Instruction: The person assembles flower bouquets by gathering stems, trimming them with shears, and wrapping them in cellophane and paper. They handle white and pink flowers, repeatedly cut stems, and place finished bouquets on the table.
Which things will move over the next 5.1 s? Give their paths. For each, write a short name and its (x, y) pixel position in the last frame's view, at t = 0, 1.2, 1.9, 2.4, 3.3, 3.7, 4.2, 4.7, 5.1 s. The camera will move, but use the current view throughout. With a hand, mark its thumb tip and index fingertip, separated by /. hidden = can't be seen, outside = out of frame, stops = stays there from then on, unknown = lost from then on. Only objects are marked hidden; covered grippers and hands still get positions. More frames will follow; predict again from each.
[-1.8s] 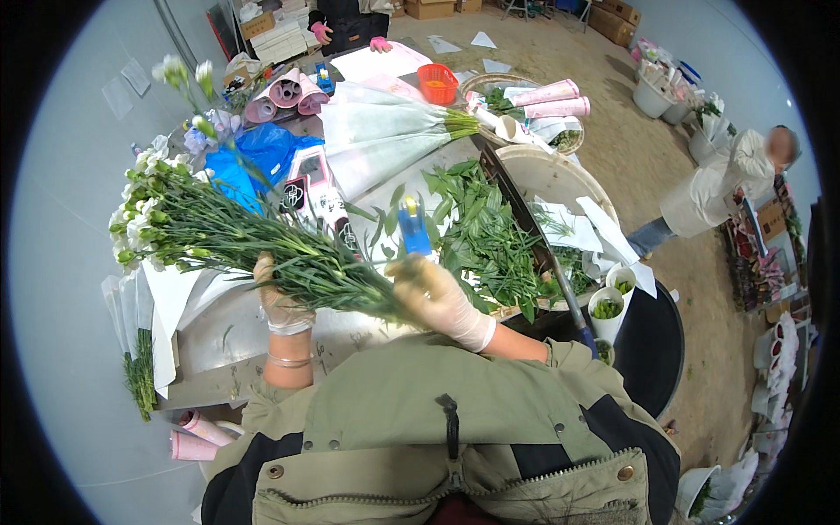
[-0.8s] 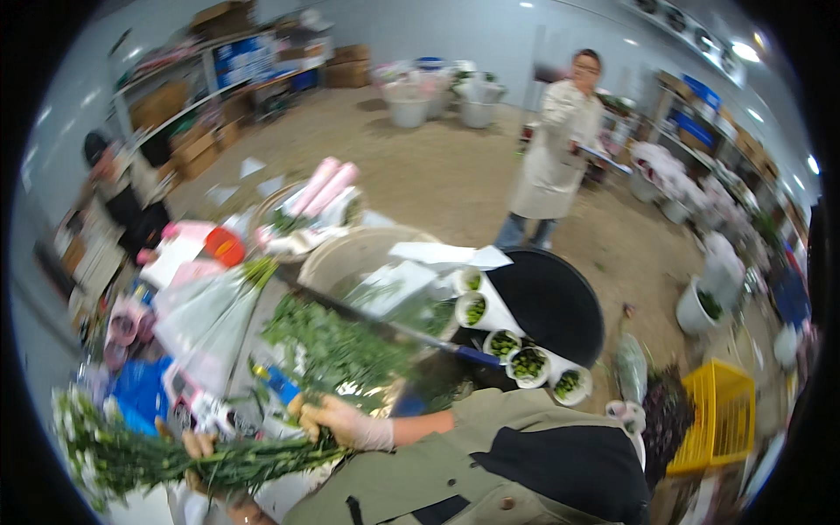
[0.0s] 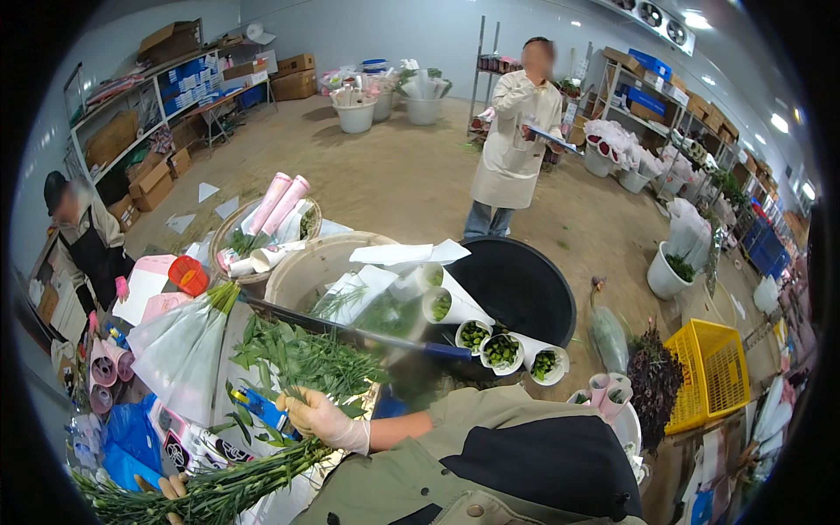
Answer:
bunch of white carnations: (203, 496) outside outside outside outside outside hidden hidden hidden
clear printed cellophane sleeve: (190, 446) (190, 446) (190, 446) (190, 446) (190, 446) (190, 446) (190, 446) (190, 446) (221, 477)
left hand: (166, 503)/(155, 472) outside/(144, 512) outside outside/(148, 524) unknown
right hand: (284, 402)/(278, 408) (247, 479)/(214, 469) (265, 356)/(262, 358) (273, 465)/(268, 456) (322, 285)/(321, 273) (264, 409)/(238, 399) (288, 512)/(270, 505) (293, 513)/(271, 498) (283, 501)/(280, 500)

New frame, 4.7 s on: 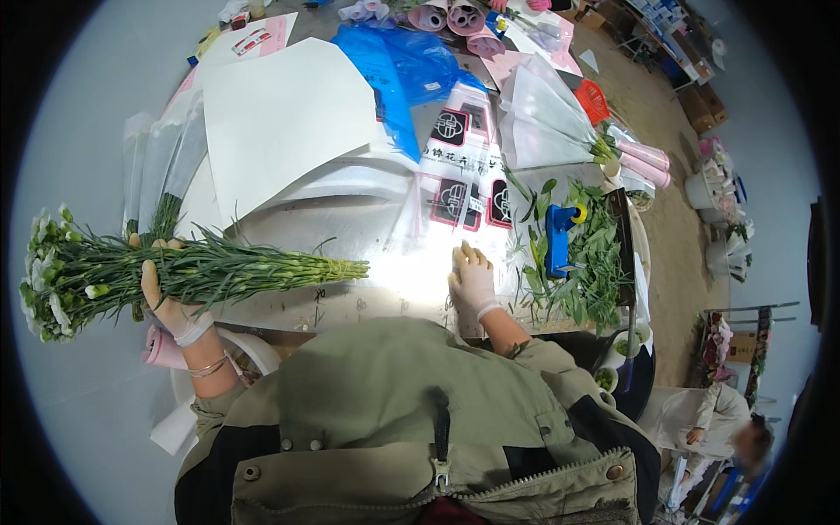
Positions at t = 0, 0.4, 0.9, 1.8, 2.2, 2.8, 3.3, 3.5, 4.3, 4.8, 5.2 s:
bunch of white carnations: (184, 273) (195, 271) (199, 307) (246, 304) (251, 316) (231, 320) hidden hidden (488, 161) (521, 164) (531, 159)
clear printed cellophane sleeve: (450, 184) (453, 187) (447, 191) (443, 219) (437, 223) (440, 221) (451, 229) (453, 223) (438, 191) (442, 166) (449, 139)
left hand: (148, 268)/(136, 235) (158, 261)/(155, 229) (163, 304)/(151, 273) (240, 294)/(216, 255) (232, 311)/(201, 265) (215, 322)/(171, 242) (410, 35)/outside unknown
right hand: (449, 278)/(457, 251) (466, 269)/(466, 264) (443, 275)/(446, 275) (427, 297)/(434, 302) (433, 272)/(424, 273) (444, 253)/(432, 248) (490, 160)/(462, 160) (507, 158)/(477, 155) (548, 116)/(535, 85) (568, 51)/(543, 43) (631, 40)/(594, 21)

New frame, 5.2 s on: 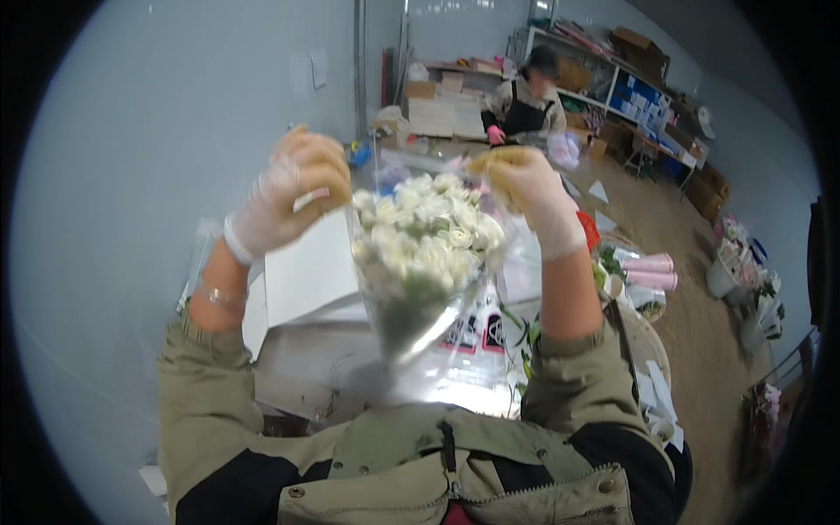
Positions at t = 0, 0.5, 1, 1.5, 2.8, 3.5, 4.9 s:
bunch of white carnations: (420, 256) (461, 241) (474, 244) (484, 247) (465, 346) (468, 384) (501, 376)
clear printed cellophane sleeve: (420, 269) (461, 249) (473, 253) (487, 258) (437, 332) (437, 378) (462, 374)
left hand: (341, 201)/(340, 199) (422, 353)/(401, 297) (426, 349)/(420, 310) (425, 348)/(427, 315) (532, 419)/(551, 390) (522, 403)/(524, 388) (541, 394)/(534, 380)
right hand: (492, 171)/(471, 170) (498, 251)/(482, 233) (517, 269)/(509, 246) (553, 287)/(531, 255) (525, 396)/(533, 388) (556, 359)/(554, 360) (552, 396)/(548, 394)

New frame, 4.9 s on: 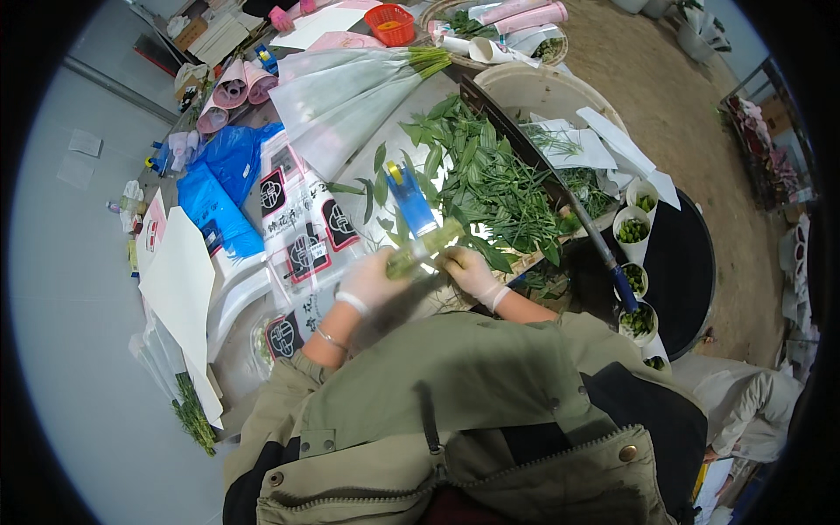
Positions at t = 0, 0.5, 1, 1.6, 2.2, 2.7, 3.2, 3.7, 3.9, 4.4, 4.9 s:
bunch of white carnations: (344, 297) (350, 290) (341, 316) (442, 378) (571, 497) (595, 479) (576, 470) hidden hidden hidden hidden
clear printed cellophane sleeve: (311, 319) (317, 311) (314, 326) (422, 364) (570, 498) (596, 483) (577, 475) hidden hidden hidden hidden
bunch of pink carnations: (181, 378) (181, 378) (181, 378) (181, 378) (181, 378) (181, 378) (181, 378) (181, 378) (181, 378) (189, 368) (197, 399)
translucent white flower wrapper: (165, 348) (165, 348) (165, 348) (165, 348) (165, 348) (165, 348) (165, 348) (165, 348) (165, 348) (169, 338) (162, 367)
left hand: (411, 279)/(397, 262) (407, 262)/(394, 245) (412, 302)/(402, 253) (361, 350)/(381, 325) (581, 499)/(598, 482) (599, 517)/(614, 496) (495, 418)/(501, 399) (284, 372)/(277, 363) (214, 389)/(198, 386) (213, 389)/(202, 391) (224, 420)/(219, 415)
right hand: (441, 256)/(436, 255) (468, 221)/(419, 236) (458, 293)/(458, 273) (506, 384)/(496, 360) (596, 505)/(605, 482) (607, 491)/(606, 476) (582, 443)/(580, 439) (530, 392)/(528, 385) (497, 370)/(496, 363) (414, 359)/(412, 349) (257, 377)/(256, 367)

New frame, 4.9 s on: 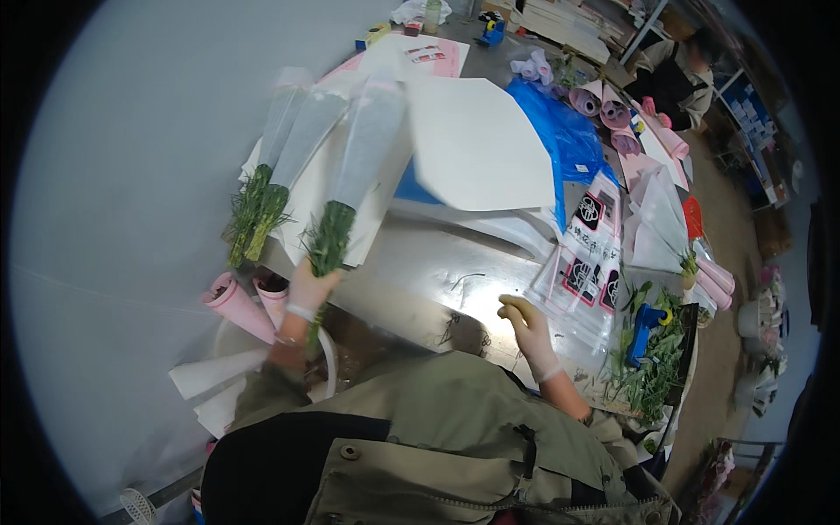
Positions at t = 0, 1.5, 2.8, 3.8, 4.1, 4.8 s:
bunch of pink carnations: (341, 217) (655, 363) (732, 273) (693, 298) (692, 301) (639, 283)
translucent white flower wrapper: (366, 144) (719, 384) (748, 393) (743, 400) stops
left hand: (338, 271)/(330, 257) (622, 355)/(655, 330) (715, 337)/(719, 302) (703, 277)/(702, 278) (702, 279)/(701, 279) (666, 231)/(666, 229)
right hand: (506, 311)/(501, 299) (738, 411)/(732, 410) (715, 379)/(714, 359) (676, 368)/(683, 356) (670, 372)/(677, 367) (720, 381)/(714, 383)

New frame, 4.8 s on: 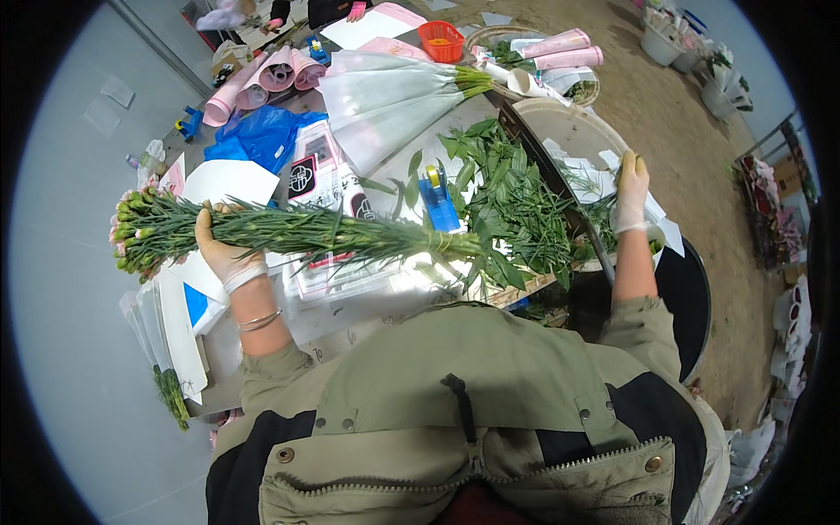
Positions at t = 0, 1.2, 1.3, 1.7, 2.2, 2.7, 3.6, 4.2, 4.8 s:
bunch of pink carnations: (289, 232) (312, 195) (322, 194) (340, 201) (234, 209) (281, 213) (290, 204) (341, 188) (272, 221)
left hand: (204, 211)/(208, 205) (200, 215)/(212, 207) (215, 205)/(225, 197) (227, 206)/(231, 190) (151, 262)/(156, 255) (183, 242)/(179, 223) (192, 234)/(197, 227) (233, 214)/(243, 204) (198, 246)/(187, 227)
right hand: (619, 147)/(617, 156) (541, 166)/(522, 162) (489, 176)/(457, 167) (411, 217)/(404, 223) (628, 167)/(623, 172) (450, 187)/(430, 189) (578, 166)/(590, 188) (414, 178)/(395, 162) (487, 174)/(501, 188)

